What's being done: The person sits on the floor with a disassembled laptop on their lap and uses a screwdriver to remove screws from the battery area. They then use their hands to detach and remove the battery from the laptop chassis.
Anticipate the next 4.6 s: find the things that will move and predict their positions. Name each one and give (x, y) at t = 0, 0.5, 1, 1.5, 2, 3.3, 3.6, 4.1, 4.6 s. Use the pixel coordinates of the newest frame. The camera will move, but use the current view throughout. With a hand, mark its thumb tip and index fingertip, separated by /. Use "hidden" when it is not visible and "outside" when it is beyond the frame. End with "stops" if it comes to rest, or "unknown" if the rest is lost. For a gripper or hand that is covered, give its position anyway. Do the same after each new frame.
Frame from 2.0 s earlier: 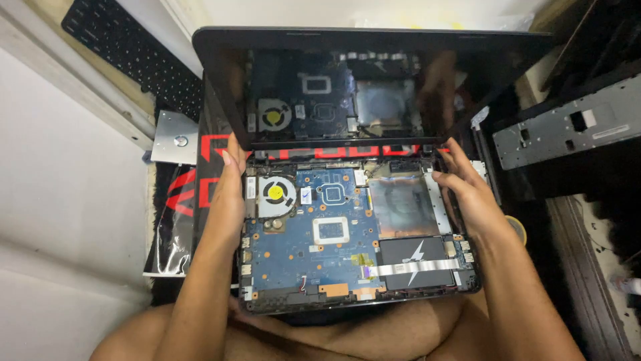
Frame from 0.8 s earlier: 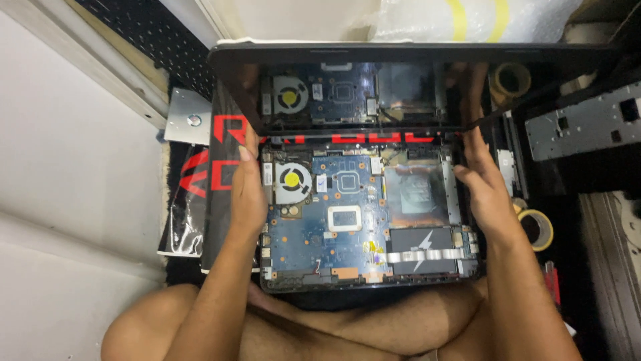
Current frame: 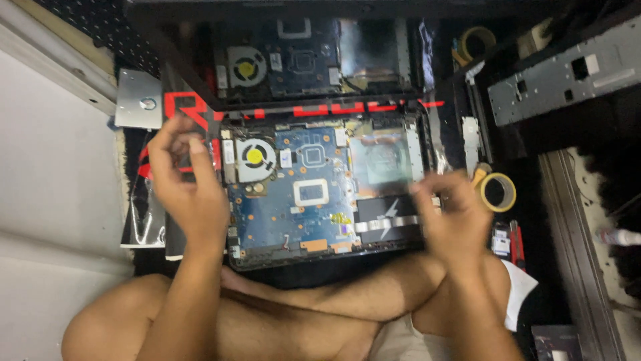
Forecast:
white ribbon cable with purple tip: (381, 225) (381, 225) (381, 225) (381, 225) (381, 225) (354, 230) stops
left hand: (193, 141)/(176, 117) (324, 245)/(329, 231) (338, 252)/(337, 222) (336, 253)/(333, 220) (335, 251)/(332, 222) (340, 251)/(346, 235) (339, 245)/(344, 234) (337, 244)/(341, 238) (337, 245)/(338, 240)
right hand: (411, 187)/(422, 185) (361, 240)/(360, 232) (363, 254)/(349, 229) (362, 258)/(346, 230) (364, 260)/(341, 233) (350, 237)/(349, 224) stops

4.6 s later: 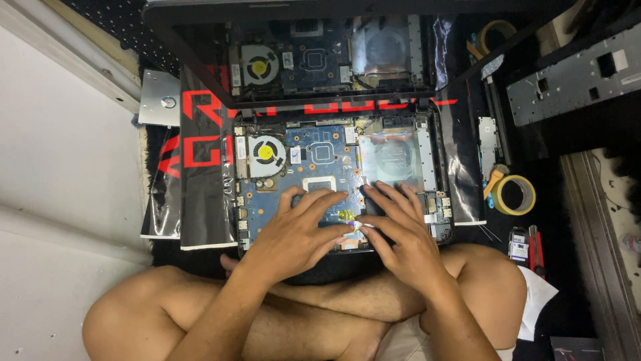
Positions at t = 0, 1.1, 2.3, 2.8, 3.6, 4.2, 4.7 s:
black and silver screwdriver: hidden hidden (475, 195) (553, 207) (508, 218) (505, 219) (488, 225)
white ribbon cable with purple tip: (359, 225) (392, 224) stops
left hand: (343, 238)/(345, 234) (366, 230)/(358, 230) (371, 241)/(367, 227) (370, 238)/(363, 227) (369, 233)/(359, 228) stops
right hand: (360, 229)/(356, 223) (424, 219)/(431, 199) (467, 191)/(468, 205) (562, 212)/(568, 201) (501, 220)/(560, 215) (497, 220)/(555, 216) (469, 220)/(511, 225)

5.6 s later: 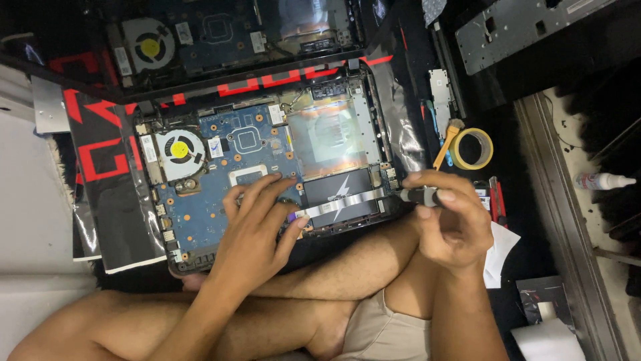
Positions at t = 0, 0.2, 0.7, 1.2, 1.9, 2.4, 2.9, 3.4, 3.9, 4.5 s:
black and silver screwdriver: (417, 196) (427, 195) (428, 195) (429, 191) (431, 196) (430, 190) (435, 187) (427, 190) (424, 199) (424, 188)
right hand: (424, 205)/(444, 196) (420, 197)/(455, 195) (428, 200)/(451, 195) (438, 200)/(457, 186) (422, 204)/(462, 196) (444, 200)/(461, 188) (456, 199)/(474, 180) (441, 203)/(456, 185) (411, 213)/(450, 201) (433, 199)/(449, 185)

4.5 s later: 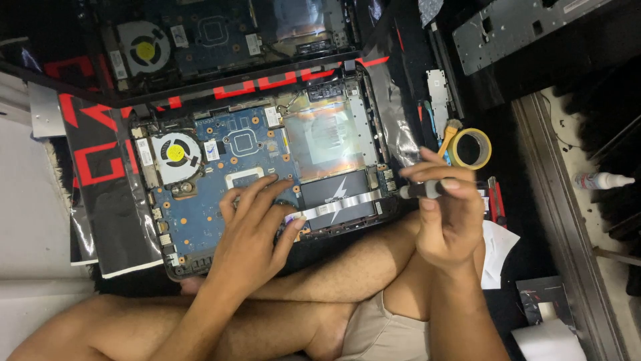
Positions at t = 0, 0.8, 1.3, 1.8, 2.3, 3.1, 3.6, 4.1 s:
black and silver screwdriver: (421, 190) (426, 191) (426, 192) (430, 134) (407, 146) (449, 161) (441, 174) (548, 219)
left hand: (302, 223)/(293, 218) (303, 222)/(293, 218) (303, 223)/(292, 218) (302, 218)/(299, 204) (354, 182)/(349, 187) (381, 144)/(386, 165) (397, 153)/(396, 182) (285, 216)/(300, 217)
right hand: (430, 200)/(446, 186) (433, 199)/(458, 187) (436, 203)/(461, 188) (461, 119)/(491, 90) (433, 135)/(455, 113) (413, 161)/(422, 143) (407, 165)/(411, 163) (530, 204)/(528, 204)

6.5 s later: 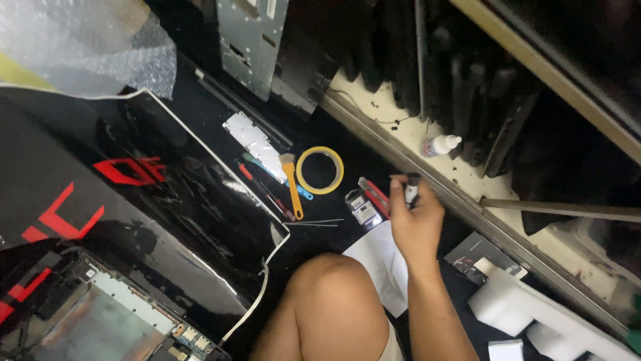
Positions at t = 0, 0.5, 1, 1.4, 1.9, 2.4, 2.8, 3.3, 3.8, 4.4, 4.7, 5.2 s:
black and silver screwdriver: (412, 193) (383, 107) (374, 144) (187, 336) (201, 332) outside outside (205, 354) (295, 169) (262, 176) stops
white ribbon cable with purple tip: outside outside outside outside outside outside outside outside (120, 339) (179, 208) (160, 212) (119, 242)
right hand: (394, 181)/(393, 183) (375, 107)/(381, 108) (342, 137)/(347, 143) (165, 346)/(173, 342) (176, 344)/(174, 341) outside outside (189, 358)/(177, 354) (273, 171)/(278, 167) (243, 181)/(262, 172) (233, 176)/(259, 163) (236, 176)/(260, 169)

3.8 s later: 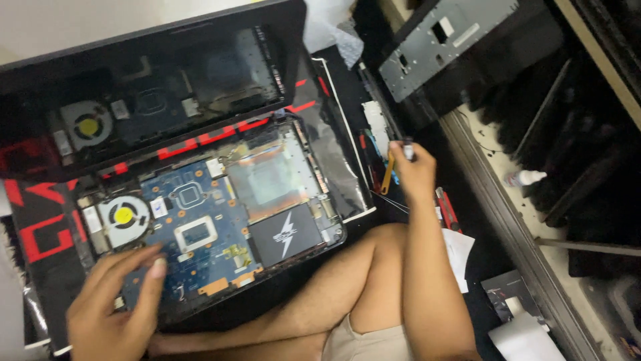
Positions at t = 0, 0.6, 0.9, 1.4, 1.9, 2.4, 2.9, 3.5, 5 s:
black and silver screwdriver: (409, 151) (379, 148) (377, 145) (375, 147) (421, 157) (370, 172) (367, 180) (359, 183) (321, 201)
white ribbon cable with purple tip: (327, 167) (361, 123) (356, 117) (335, 119) stops
left hand: (159, 262)/(159, 249) (171, 260)/(173, 248) (170, 261)/(173, 251) (185, 265)/(187, 251) (225, 274)/(222, 258) (252, 272)/(236, 251) (257, 268)/(239, 246) stops
right hand: (393, 145)/(394, 147) (367, 144)/(377, 146) (363, 137)/(377, 139) (360, 140)/(373, 145) (418, 149)/(430, 142) (366, 170)/(433, 145) (358, 185)/(390, 161) (349, 190)/(376, 165) (317, 210)/(320, 200)

